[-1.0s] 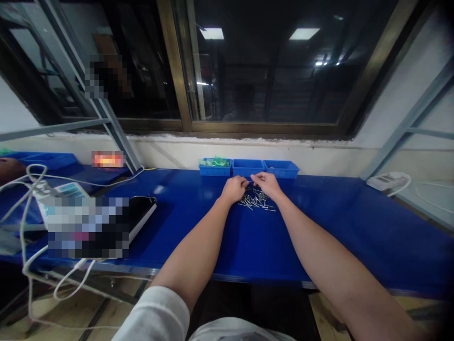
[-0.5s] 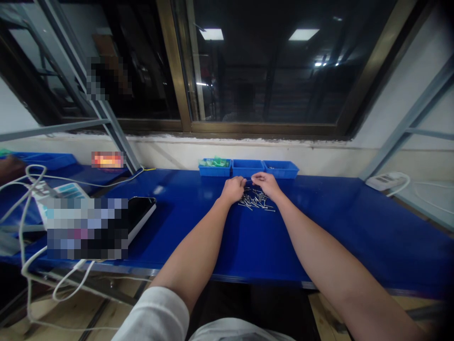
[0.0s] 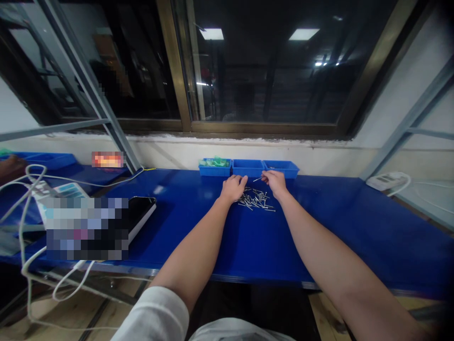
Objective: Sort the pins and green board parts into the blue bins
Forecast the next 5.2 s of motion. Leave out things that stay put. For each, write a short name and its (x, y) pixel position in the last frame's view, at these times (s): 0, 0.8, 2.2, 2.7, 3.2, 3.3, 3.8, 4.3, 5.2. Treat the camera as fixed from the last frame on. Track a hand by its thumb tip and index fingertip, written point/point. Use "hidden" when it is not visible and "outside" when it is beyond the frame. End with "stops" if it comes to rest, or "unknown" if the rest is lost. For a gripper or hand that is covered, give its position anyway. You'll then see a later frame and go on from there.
left hand: (247, 177)/(244, 182) (247, 186)/(245, 187) (248, 186)/(249, 185) (246, 183)/(246, 187) (244, 182)/(244, 180) (243, 183)/(243, 181) (243, 185)/(243, 185) (245, 187)/(243, 186) (242, 188)/(247, 185)
right hand: (263, 172)/(262, 176) (248, 186)/(248, 181) (251, 178)/(252, 188) (251, 178)/(251, 180) unknown

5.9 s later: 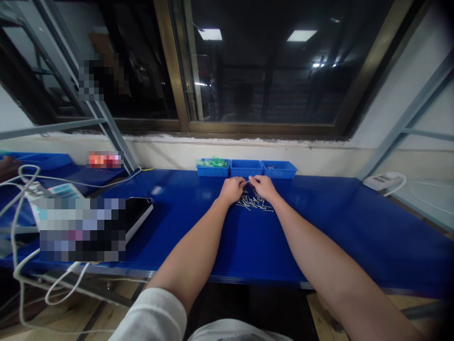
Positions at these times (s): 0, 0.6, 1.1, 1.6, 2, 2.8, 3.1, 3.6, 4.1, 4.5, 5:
thin metal pin: (248, 182) (249, 181) (268, 173) hidden hidden hidden hidden hidden hidden hidden hidden
thin metal pin: hidden hidden hidden hidden hidden hidden (255, 186) (247, 182) (246, 182) (253, 180) hidden
left hand: (245, 183)/(246, 184) (246, 182)/(248, 183) (240, 181)/(242, 177) (234, 182)/(237, 177) (232, 184)/(234, 180) (234, 183)/(233, 178) (235, 183)/(233, 178) (246, 184)/(248, 182) (244, 181)/(245, 184) (242, 176)/(244, 178) (240, 177)/(242, 177)
right hand: (249, 178)/(250, 186) (252, 178)/(251, 180) (278, 164)/(270, 169) (260, 172)/(259, 174) (260, 185)/(261, 186) (258, 187)/(256, 185) (257, 186)/(257, 187) (249, 181)/(247, 183) (248, 183)/(246, 182) (255, 172)/(255, 180) (266, 163)/(260, 165)

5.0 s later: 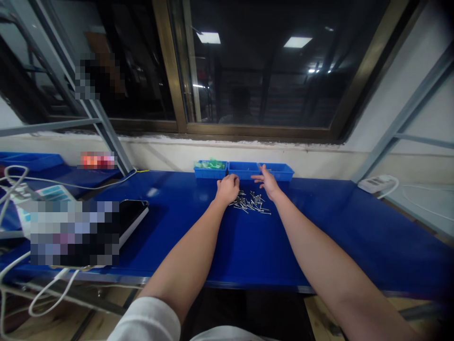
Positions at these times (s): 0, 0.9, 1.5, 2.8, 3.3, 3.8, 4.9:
left hand: (238, 179)/(239, 179) (243, 187)/(240, 191) (246, 185)/(246, 186) (241, 181)/(240, 185) (243, 187)/(238, 185) (245, 187)/(241, 194) (248, 185)/(247, 186)
right hand: (264, 165)/(257, 168) (250, 187)/(252, 191) (246, 181)/(250, 188) (266, 174)/(270, 165) (253, 189)/(257, 190) (253, 189)/(256, 190) (246, 178)/(253, 190)

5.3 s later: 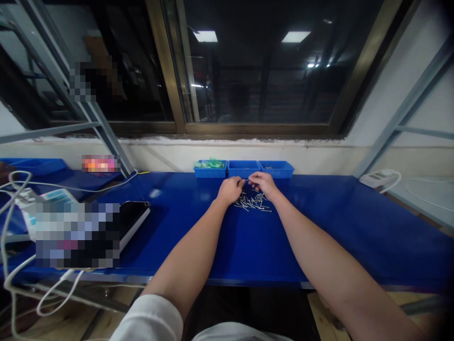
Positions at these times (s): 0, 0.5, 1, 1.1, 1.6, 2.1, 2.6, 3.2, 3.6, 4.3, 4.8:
thin metal pin: (246, 180) (256, 183) (257, 182) hidden hidden hidden hidden hidden hidden hidden hidden
left hand: (244, 181)/(243, 186) (242, 178)/(241, 180) (240, 181)/(240, 182) (240, 182)/(239, 182) (239, 184)/(239, 183) (244, 186)/(244, 180) (246, 183)/(246, 186) (245, 181)/(243, 190) (243, 177)/(241, 183) (240, 179)/(239, 180) (250, 189)/(246, 185)
right hand: (249, 178)/(250, 179) (257, 171)/(258, 181) (266, 165)/(258, 176) (266, 165)/(256, 170) (255, 183)/(255, 183) (251, 182)/(250, 182) (247, 182)/(248, 182) (251, 178)/(248, 181) (250, 177)/(253, 186) (263, 166)/(255, 174) (249, 187)/(250, 186)

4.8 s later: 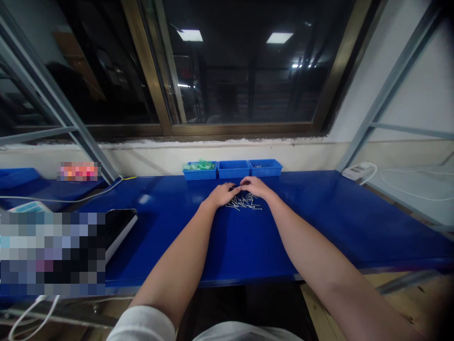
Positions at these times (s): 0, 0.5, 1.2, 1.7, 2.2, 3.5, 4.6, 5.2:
pile of metal pins: (243, 202) (248, 200) (246, 199) (246, 196) (247, 193) (245, 195) (231, 194) (235, 196)
left hand: (240, 189)/(237, 185) (252, 212)/(250, 190) (254, 209)/(248, 188) (256, 203)/(249, 191) (255, 196)/(246, 187) (246, 188)/(243, 181) (254, 195)/(253, 197) (234, 171)/(234, 172)
right hand: (240, 187)/(240, 186) (249, 170)/(242, 180) (260, 165)/(244, 174) (270, 164)/(251, 169) (266, 166)/(257, 175) (283, 170)/(270, 172) (260, 164)/(256, 174) (232, 181)/(233, 184)

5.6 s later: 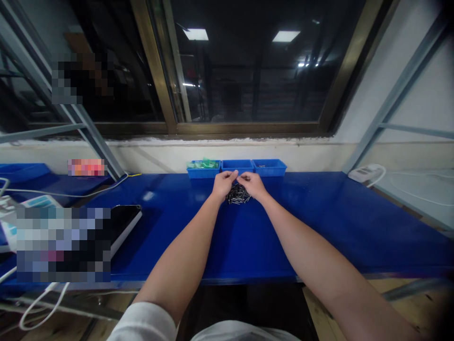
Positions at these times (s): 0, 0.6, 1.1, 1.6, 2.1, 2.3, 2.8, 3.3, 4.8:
thin metal pin: (238, 176) (248, 171) hidden hidden hidden hidden hidden hidden hidden
left hand: (239, 171)/(237, 178) (231, 168)/(233, 176) (227, 177)/(226, 178) (230, 179)/(228, 179) (239, 186)/(233, 182) (240, 188)/(237, 186) (238, 183)/(239, 182) (238, 179)/(239, 179) (229, 179)/(230, 178)
right hand: (237, 179)/(239, 180) (254, 172)/(250, 171) (248, 177)/(251, 164) (243, 183)/(250, 167) (243, 186)/(242, 182) (242, 187)/(241, 187) (243, 181)/(244, 182) (243, 176)/(245, 181) unknown

